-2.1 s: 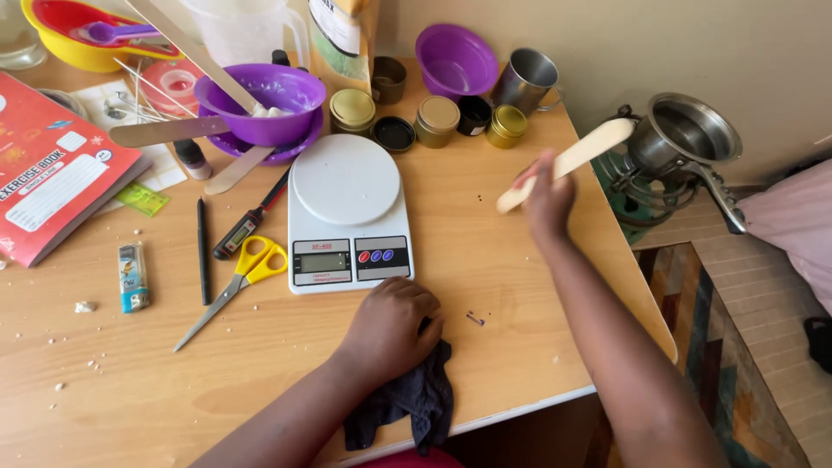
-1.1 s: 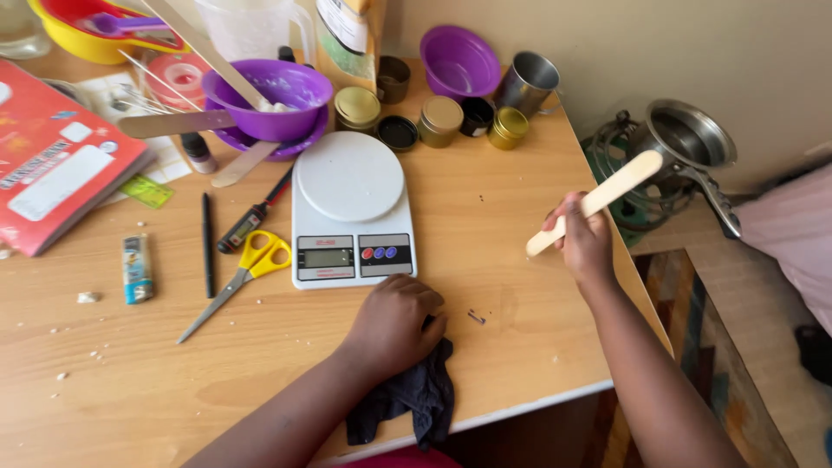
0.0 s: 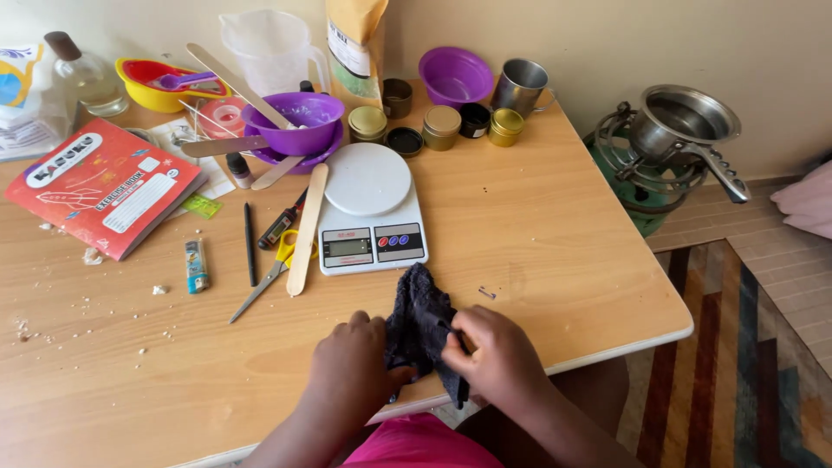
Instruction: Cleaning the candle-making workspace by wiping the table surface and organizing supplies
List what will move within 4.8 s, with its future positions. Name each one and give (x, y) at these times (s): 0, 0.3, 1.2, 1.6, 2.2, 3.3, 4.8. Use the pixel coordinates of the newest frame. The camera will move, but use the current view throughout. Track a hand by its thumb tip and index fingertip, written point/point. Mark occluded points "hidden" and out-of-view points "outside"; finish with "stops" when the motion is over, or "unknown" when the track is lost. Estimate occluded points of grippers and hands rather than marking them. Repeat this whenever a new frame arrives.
dark navy cloth: (422, 331) (501, 303) (589, 267) (555, 218) (524, 255) (509, 229) (414, 346)
white digital kitchen scale: (370, 209) (370, 209) (370, 209) (370, 209) (370, 209) (370, 209) (446, 205)
left hand: (411, 360)/(380, 331) (393, 341)/(385, 336) (414, 273)/(414, 269) (412, 267)/(407, 266) (407, 275)/(404, 272) (391, 266)/(385, 237) (356, 231)/(361, 209)
right hand: (458, 336)/(464, 339) (604, 273)/(601, 258) (571, 196)/(621, 194) (506, 204)/(508, 163) (518, 212)/(507, 234) (464, 256)/(444, 223) (487, 214)/(486, 208)

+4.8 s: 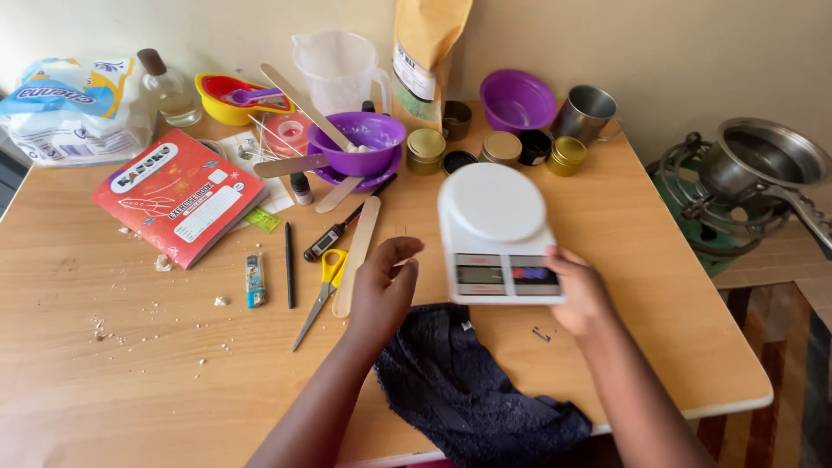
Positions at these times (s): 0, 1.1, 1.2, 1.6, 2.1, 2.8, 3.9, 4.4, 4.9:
dark navy cloth: (465, 390) (461, 387) (469, 397) (510, 347) (478, 316) (503, 334) (497, 337) stops
white digital kitchen scale: (499, 237) (607, 269) stops
left hand: (413, 264)/(419, 242) (351, 264)/(333, 257) (347, 262)/(328, 261) (347, 261)/(325, 255) (347, 262)/(331, 250) (373, 224)/(374, 225) (394, 236)/(393, 233) (396, 232)/(389, 225) (402, 227)/(396, 227)
right hand: (542, 249)/(541, 242) (403, 387)/(394, 344) (424, 369)/(413, 344) (491, 262)/(495, 244) (421, 258)/(402, 242) (465, 267)/(456, 250) stops

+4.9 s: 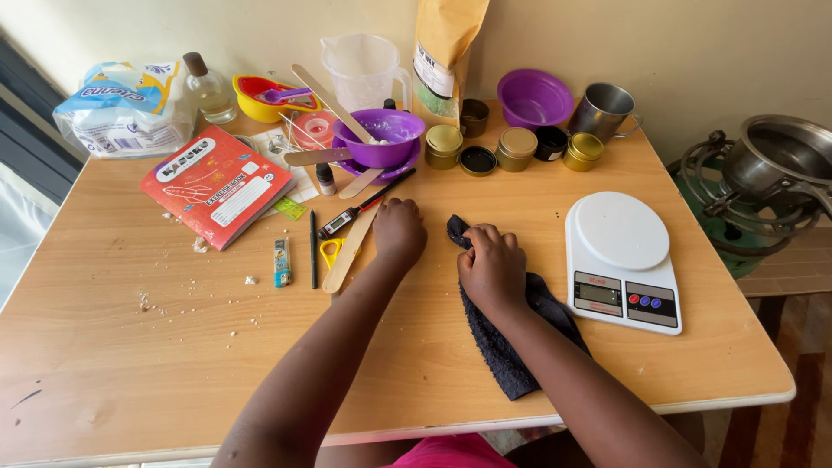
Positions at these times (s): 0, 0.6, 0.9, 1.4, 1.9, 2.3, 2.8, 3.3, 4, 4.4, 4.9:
dark navy cloth: (507, 325) (511, 327) (498, 325) (498, 325) (498, 325) (498, 325) (498, 325) (498, 325) (508, 297) (472, 266) (470, 306)
left hand: (419, 218)/(413, 219) (417, 225)/(414, 230) (416, 216)/(413, 222) (409, 211)/(408, 220) (409, 212)/(409, 220) (416, 221)/(413, 227) (410, 214)/(416, 227) (452, 241)/(448, 233) (263, 200)/(259, 193) (347, 224)/(338, 205) (343, 230)/(332, 210)
right hand: (475, 256)/(467, 240) (473, 253)/(467, 238) (433, 227)/(427, 214) (417, 214)/(413, 220) (421, 218)/(413, 230) (424, 226)/(424, 239) (428, 230)/(426, 241) (454, 223)/(452, 222) (454, 271)/(471, 234) (424, 249)/(411, 222) (413, 302)/(408, 269)

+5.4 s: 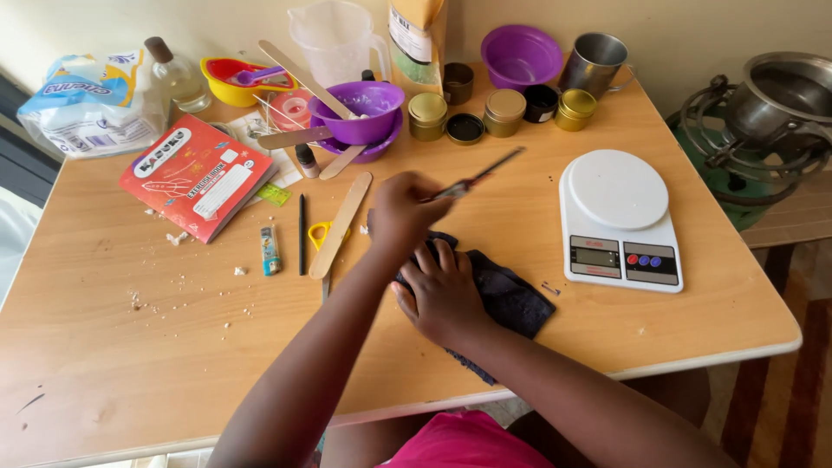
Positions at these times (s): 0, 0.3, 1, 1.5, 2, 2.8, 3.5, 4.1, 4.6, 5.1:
wooden stirring stick: (341, 225) (341, 225) (341, 225) (342, 221) (327, 165) (328, 121) stops
dark navy cloth: (481, 296) (486, 297) (473, 294) (478, 272) (487, 259) (479, 228) (484, 232) (486, 250) (475, 234) (480, 236)
black and red probe thermometer: (471, 181) (540, 147) (554, 156) stops
yellow-handled scissors: (321, 244) (321, 244) (321, 244) (321, 244) (321, 244) (324, 253) (525, 131) (531, 151) stops
black pen: (302, 234) (302, 234) (302, 234) (302, 234) (302, 234) (302, 234) (302, 234) (302, 234) (302, 234) (312, 214)
blue lighter: (270, 251) (270, 251) (270, 251) (270, 251) (270, 251) (270, 251) (270, 251) (270, 251) (270, 251) (265, 233)
left hand: (449, 205)/(436, 195) (519, 158)/(508, 154) (402, 193)/(395, 197) (340, 255)/(323, 253) (312, 212)/(288, 225) (333, 278)/(311, 273) (504, 133)/(499, 131) (528, 190)/(514, 192) (325, 250)/(310, 241) (310, 229)/(305, 233)
right hand: (397, 290)/(406, 273) (409, 293)/(423, 307) (408, 271)/(400, 247) (480, 209)/(467, 220) (467, 231)/(465, 215) (455, 206)/(454, 192) (460, 207)/(465, 206) (460, 202)/(466, 191) (445, 228)/(438, 211) (457, 218)/(448, 200)

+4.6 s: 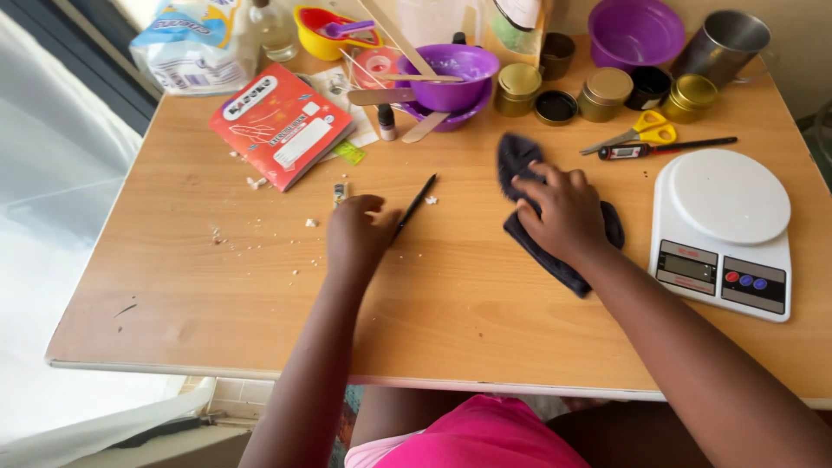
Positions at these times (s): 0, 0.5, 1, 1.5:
dark navy cloth: (553, 218) (556, 221) (485, 191) (550, 281)
black pen: (413, 208) (383, 168) (358, 162) (360, 166)
left hand: (395, 212)/(381, 200) (383, 189)/(376, 192) (367, 185)/(362, 188) (364, 193)/(364, 196)
right hand: (521, 208)/(516, 188) (536, 198)/(529, 178) (476, 188)/(449, 180) (535, 272)/(533, 241)

